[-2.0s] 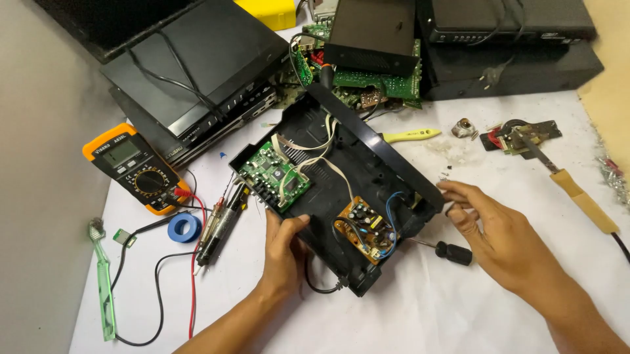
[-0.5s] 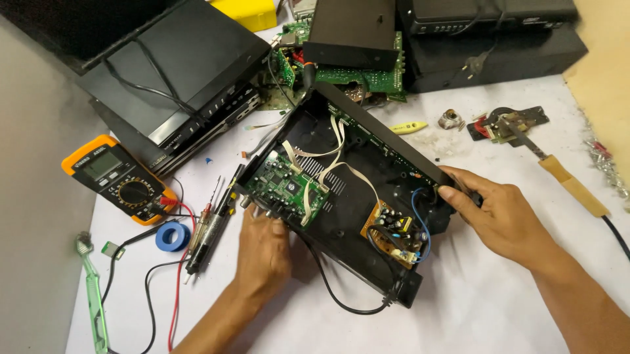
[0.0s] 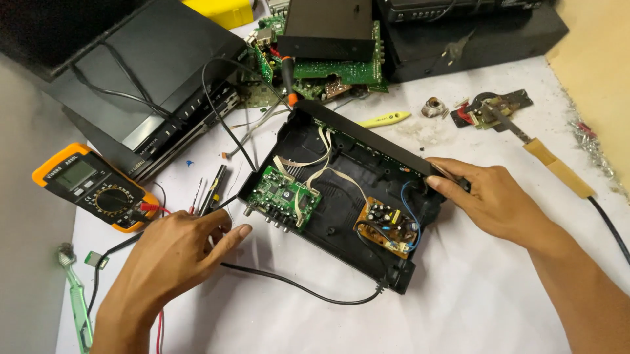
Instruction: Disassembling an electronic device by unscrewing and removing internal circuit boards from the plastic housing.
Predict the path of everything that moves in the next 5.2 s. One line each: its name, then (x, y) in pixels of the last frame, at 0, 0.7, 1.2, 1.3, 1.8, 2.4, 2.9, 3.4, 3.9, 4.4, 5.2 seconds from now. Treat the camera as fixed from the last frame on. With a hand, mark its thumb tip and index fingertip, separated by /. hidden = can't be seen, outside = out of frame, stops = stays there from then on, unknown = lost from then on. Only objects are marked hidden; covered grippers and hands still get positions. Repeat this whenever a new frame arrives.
black plastic device housing: (343, 194) (334, 216) (342, 224) (341, 224) (341, 223) (342, 224) (339, 215) stops
stubby black-handled screwdriver: (454, 178) (423, 172) (425, 169) (424, 168) (440, 191) (440, 197) (433, 188) (398, 262) (320, 264) (319, 263) (335, 227)
green circuit board with jacks: (282, 199) (283, 242) (297, 262) (295, 263) (295, 262) (296, 264) (295, 260) (300, 255) stops
left hand: (244, 231)/(215, 250) (239, 271)/(227, 278) (254, 293)/(250, 286) (252, 290)/(250, 284) (255, 231)/(250, 229) (264, 223)/(255, 220) (257, 224)/(247, 227) (321, 260)/(319, 252) (283, 268)/(291, 262) (279, 293)/(288, 276) (279, 295)/(286, 279)
right hand: (435, 180)/(420, 167) (406, 177)/(398, 160) (408, 174)/(394, 158) (403, 173)/(391, 158) (420, 190)/(413, 155) (418, 210)/(414, 154) (413, 195)/(414, 148) (380, 261)/(374, 245) (324, 275)/(318, 259) (319, 270)/(314, 265) (324, 241)/(317, 226)

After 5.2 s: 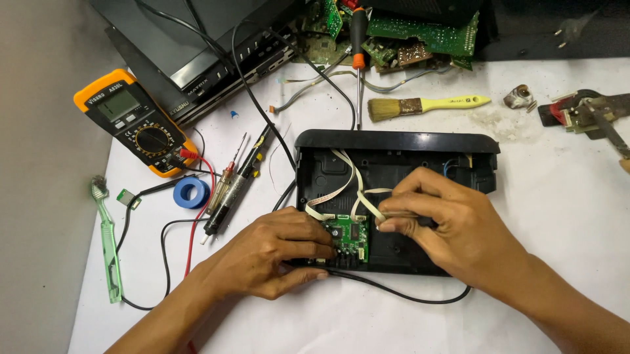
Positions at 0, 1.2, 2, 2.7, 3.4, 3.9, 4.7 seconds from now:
stubby black-handled screwdriver: (411, 216) (380, 218) (374, 204) (333, 210) (351, 193) (347, 169) (395, 257)
green circuit board with jacks: (342, 238) (342, 238) (342, 238) (342, 238) (342, 238) (342, 238) (337, 225)
left hand: (328, 276)/(334, 259) (345, 266)/(351, 235) (339, 266)/(339, 244) (330, 263)/(322, 243) (331, 262)/(325, 243) (305, 261)/(320, 235) (286, 248)/(275, 253)
right hand: (382, 227)/(377, 208) (372, 216)/(367, 206) (361, 208)/(361, 175) (340, 217)/(338, 204) (339, 200)/(347, 190) (341, 208)/(344, 158) (389, 267)/(395, 246)

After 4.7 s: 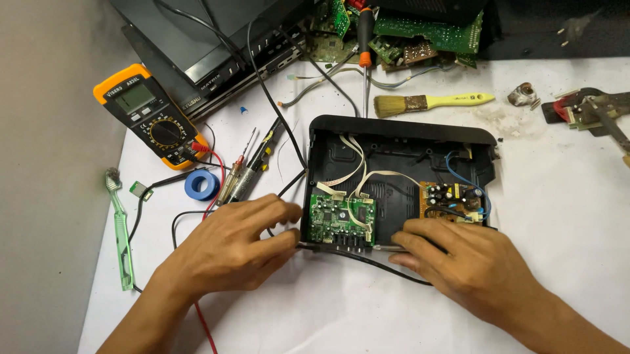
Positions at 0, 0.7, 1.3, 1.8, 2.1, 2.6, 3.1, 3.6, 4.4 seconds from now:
black plastic device housing: (400, 187) (402, 177) (404, 177) (404, 178) (405, 175) (407, 174) stops
stubby black-handled screwdriver: (399, 249) (421, 243) (409, 248) (406, 248) (404, 251) (407, 251) (420, 246) stops
green circuit board with jacks: (342, 218) (344, 204) (343, 206) (342, 207) (343, 205) (344, 204) (349, 204) stops
left hand: (293, 237)/(282, 242) (316, 235)/(314, 237) (316, 245)/(309, 240) (316, 242)/(319, 234) (304, 236)/(300, 233) (304, 228)/(301, 227) (335, 235)/(309, 218) (318, 230)/(304, 211) (332, 231)/(306, 216)
right hand: (393, 258)/(399, 238) (405, 243)/(406, 236) (399, 249)/(402, 237) (396, 250)/(398, 238) (403, 248)/(398, 238) (409, 249)/(401, 236) (420, 245)/(411, 231) (419, 245)/(409, 233) (415, 247)/(410, 232)

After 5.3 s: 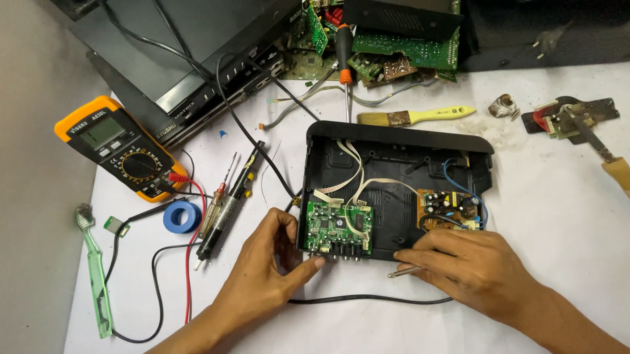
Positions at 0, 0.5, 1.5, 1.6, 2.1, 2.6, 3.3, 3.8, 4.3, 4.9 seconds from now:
left hand: (322, 259)/(292, 244) (323, 260)/(292, 244) (316, 257)/(292, 245) (324, 260)/(292, 246) (296, 258)/(292, 244) (305, 253)/(290, 243) (315, 256)/(292, 244) (306, 253)/(292, 244) (307, 255)/(292, 244) (316, 266)/(291, 247)

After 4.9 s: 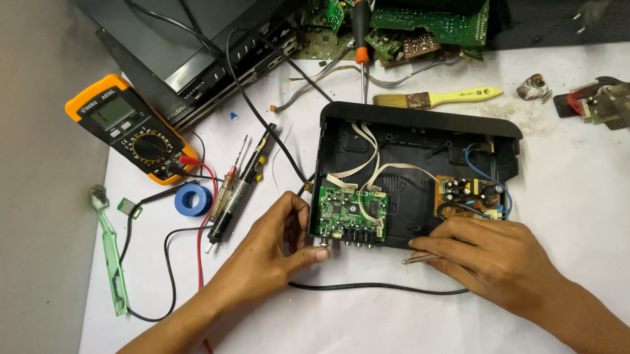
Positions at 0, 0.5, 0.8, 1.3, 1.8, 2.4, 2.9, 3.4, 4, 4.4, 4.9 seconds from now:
left hand: (328, 254)/(303, 233) (324, 246)/(304, 231) (317, 246)/(303, 231) (322, 254)/(331, 249) (326, 257)/(315, 265) (332, 258)/(340, 253) (327, 257)/(311, 263) (327, 259)/(316, 261) (323, 263)/(323, 253) (329, 263)/(343, 249) (326, 262)/(313, 263)

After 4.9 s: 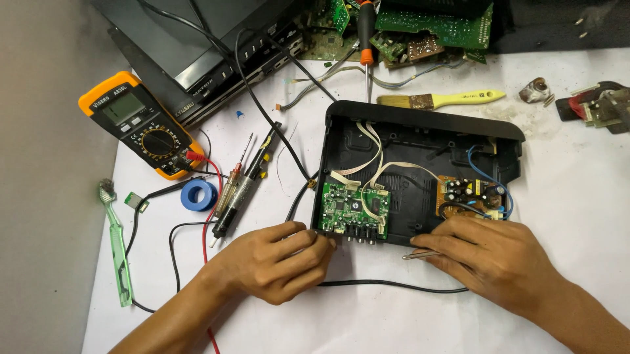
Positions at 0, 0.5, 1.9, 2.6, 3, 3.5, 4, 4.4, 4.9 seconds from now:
stubby black-handled screwdriver: (428, 254) (402, 338) (395, 222) (389, 212) (395, 217) (389, 212) (394, 209) (403, 209) (413, 176)
left hand: (328, 256)/(315, 258) (377, 315)/(380, 309) (331, 239)/(321, 228) (331, 247)/(327, 224) (333, 247)/(328, 221) (322, 231)/(327, 219) (322, 230)/(327, 221) (325, 235)/(322, 227) (325, 235)/(324, 227)
right hand: (425, 255)/(416, 242) (397, 330)/(391, 305) (396, 225)/(384, 206) (392, 222)/(383, 206) (392, 231)/(378, 215) (395, 218)/(388, 207) (395, 216)/(383, 206) (394, 230)/(387, 177) (415, 192)/(403, 167)

